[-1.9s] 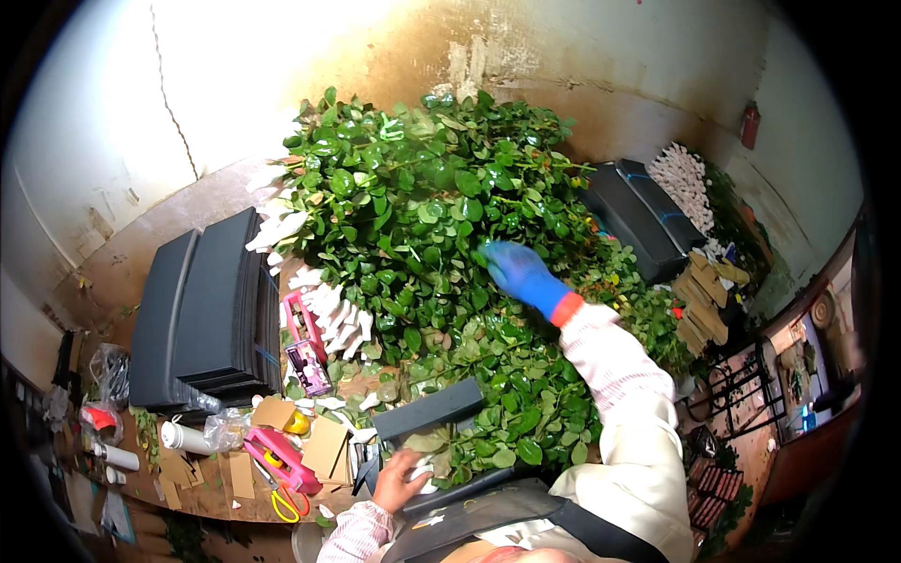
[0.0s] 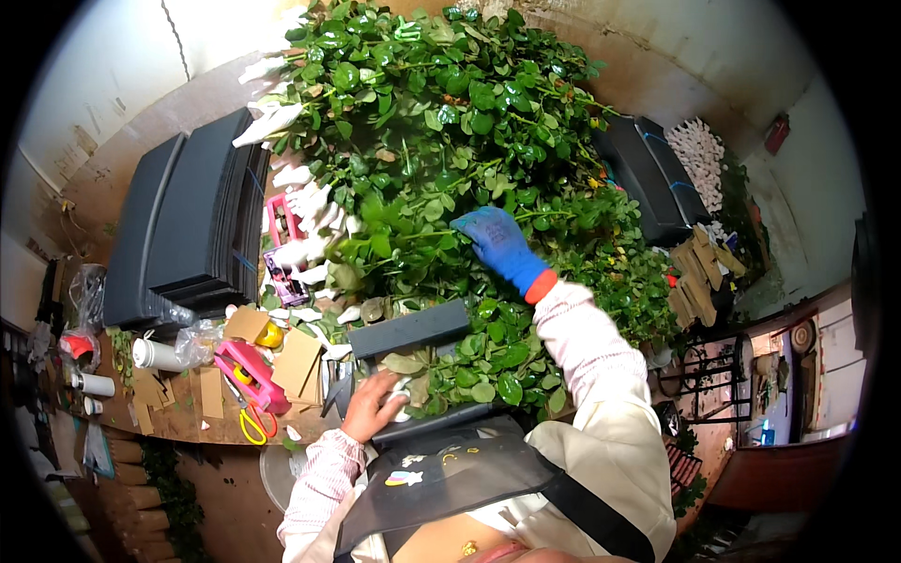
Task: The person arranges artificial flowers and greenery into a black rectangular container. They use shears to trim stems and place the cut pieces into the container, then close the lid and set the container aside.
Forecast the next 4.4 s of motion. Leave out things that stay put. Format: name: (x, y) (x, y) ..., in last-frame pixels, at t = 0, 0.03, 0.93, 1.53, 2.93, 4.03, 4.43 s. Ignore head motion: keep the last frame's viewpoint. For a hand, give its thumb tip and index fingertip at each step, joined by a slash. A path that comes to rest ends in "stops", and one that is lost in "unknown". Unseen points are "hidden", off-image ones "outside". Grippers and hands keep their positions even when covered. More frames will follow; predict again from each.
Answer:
long-stemmed pink rose: (401, 242) (403, 240) (477, 354) (464, 354) hidden hidden hidden
long-stemmed pink rose: hidden hidden (428, 259) (401, 255) (446, 357) (486, 333) (485, 338)
white mesh bud sleeve: hidden hidden hidden (304, 262) (350, 401) (394, 355) (365, 377)
white mesh bud sleeve: (296, 253) (311, 242) hidden hidden hidden hidden (388, 383)
left hand: (402, 399)/(396, 377) (400, 397)/(396, 378) (401, 386)/(393, 361) (405, 384)/(393, 359) (406, 379)/(397, 360) (398, 365)/(386, 362) (354, 383)/(361, 387)
right hand: (477, 237)/(457, 220) (482, 233)/(461, 215) (537, 339)/(524, 328) (477, 240)/(463, 222) (554, 313)/(528, 300) (432, 361)/(435, 347) (429, 363)/(432, 350)

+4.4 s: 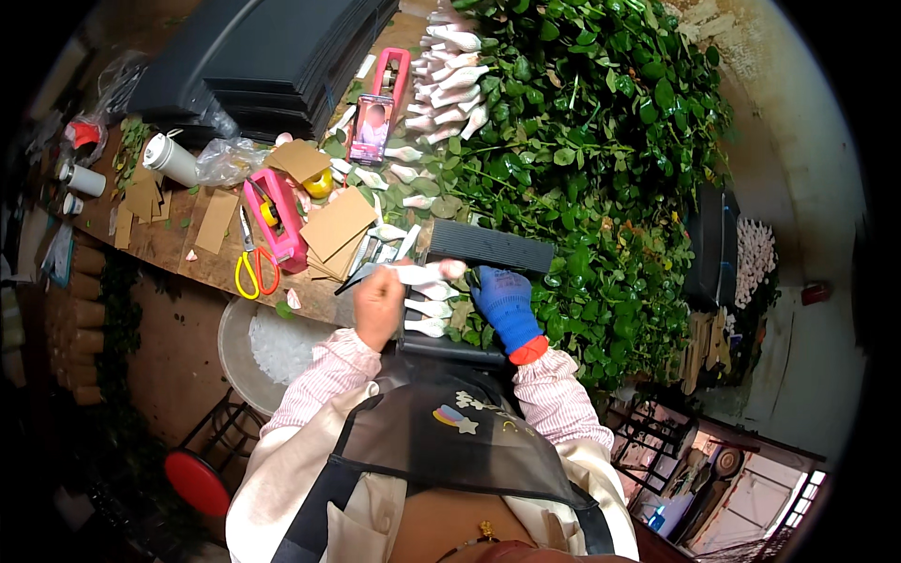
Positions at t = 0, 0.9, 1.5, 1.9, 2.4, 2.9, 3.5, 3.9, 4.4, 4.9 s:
white mesh bud sleeve: (435, 290) (428, 268) hidden hidden hidden hidden hidden hidden hidden hidden
white mesh bud sleeve: (429, 307) (429, 307) (402, 294) (386, 274) hidden hidden hidden hidden hidden hidden
white mesh bud sleeve: (427, 327) (427, 327) (427, 327) (427, 327) (399, 292) hidden hidden hidden hidden hidden
white mesh bud sleeve: hidden (431, 324) (431, 324) (431, 324) (431, 324) (427, 322) (266, 356) hidden hidden hidden
left hand: (399, 274)/(404, 281) (425, 261)/(421, 264) (429, 284)/(415, 281) (392, 271)/(394, 282) (400, 291)/(397, 296) (425, 319)/(413, 321) (360, 337)/(349, 324) (444, 331)/(427, 271) (439, 334)/(427, 275) (438, 315)/(432, 278)
right hand: (472, 288)/(481, 277) (475, 289)/(489, 269) (471, 294)/(490, 267) (469, 292)/(490, 273) (470, 312)/(489, 269) (462, 331)/(470, 321) (470, 326)/(471, 325) (467, 329)/(467, 323) (451, 320)/(455, 309) (461, 303)/(467, 293)

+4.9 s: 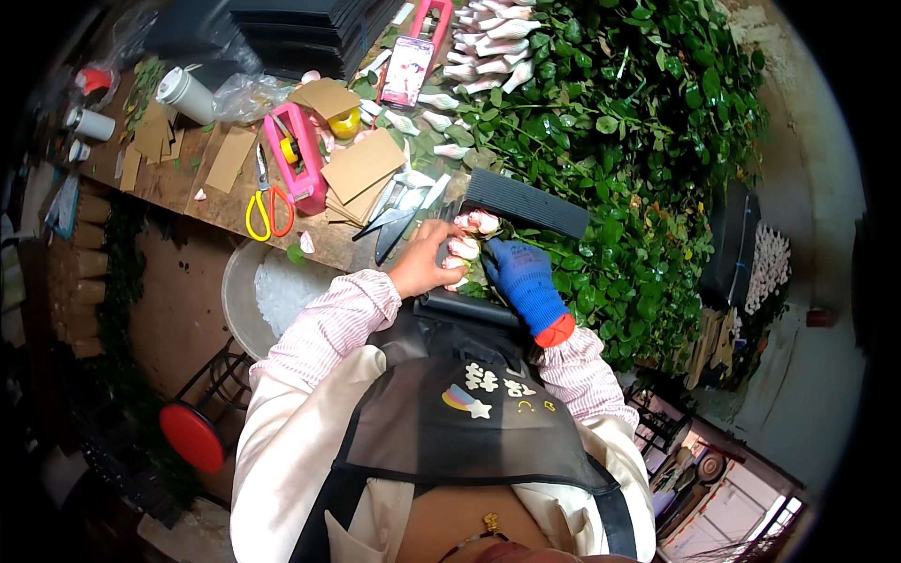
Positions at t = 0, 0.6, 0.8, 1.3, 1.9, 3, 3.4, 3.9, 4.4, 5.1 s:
long-stemmed pink rose: hidden hidden hidden (556, 273) (565, 270) (621, 189) (591, 187) stops
long-stemmed pink rose: (560, 256) (568, 256) (574, 259) (649, 284) (579, 272) (669, 230) (791, 341) (555, 262) (544, 262) (546, 271)
left hand: (460, 270)/(457, 231) (472, 259)/(464, 239) (472, 259)/(465, 238) (466, 260)/(465, 240) (468, 259)/(465, 238) (461, 255)/(455, 236) (463, 257)/(457, 238) (464, 257)/(457, 238) (464, 256)/(446, 220) (452, 237)/(447, 223)
right hand: (485, 260)/(492, 251) (494, 242)/(506, 224) (505, 242)/(512, 227) (621, 295)/(632, 277) (514, 264)/(520, 244) (678, 210)/(686, 186) (782, 348)/(797, 344) (493, 233)/(498, 227) (488, 239)/(488, 235) (609, 263)/(612, 250)

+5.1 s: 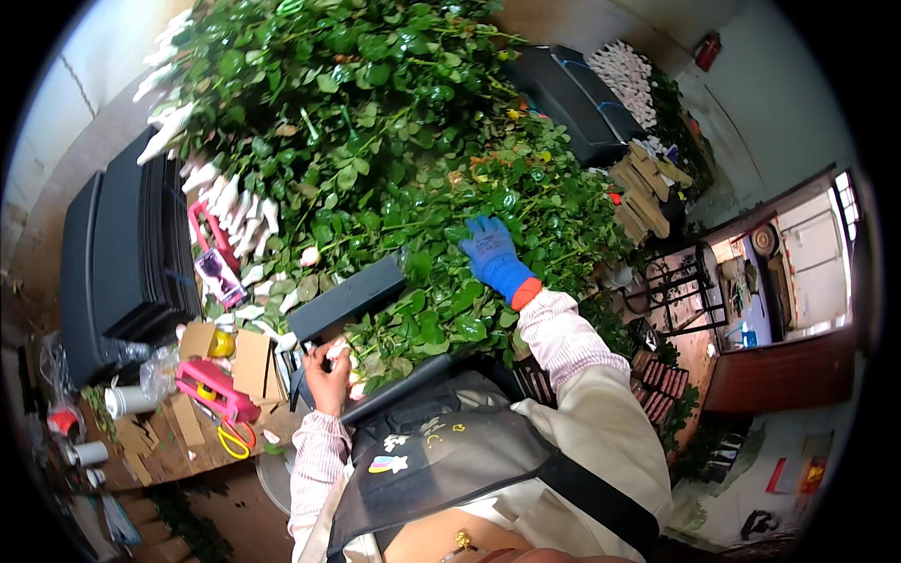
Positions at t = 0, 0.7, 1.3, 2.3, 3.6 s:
leafy rose with netted bud: hidden hidden hidden (352, 238) (309, 206)
right hand: (468, 253)/(462, 240) (492, 209)/(484, 197) (529, 250)/(525, 240) (404, 237)/(391, 228) (387, 183)/(376, 180)

